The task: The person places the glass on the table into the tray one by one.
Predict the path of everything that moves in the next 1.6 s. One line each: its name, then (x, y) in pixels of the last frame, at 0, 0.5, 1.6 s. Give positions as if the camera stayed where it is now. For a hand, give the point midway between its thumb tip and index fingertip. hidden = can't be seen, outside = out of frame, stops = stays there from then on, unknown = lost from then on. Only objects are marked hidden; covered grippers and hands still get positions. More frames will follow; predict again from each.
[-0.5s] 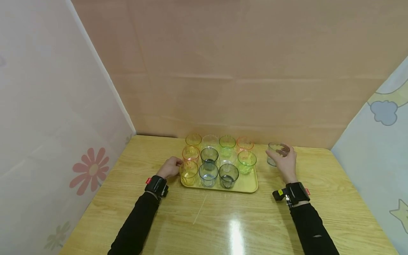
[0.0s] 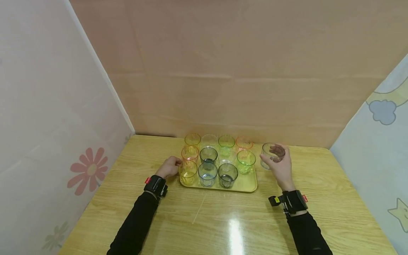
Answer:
clear grey-blue glass: (272, 155) (266, 163) (252, 175)
right hand: (274, 151) (268, 160) (254, 176)

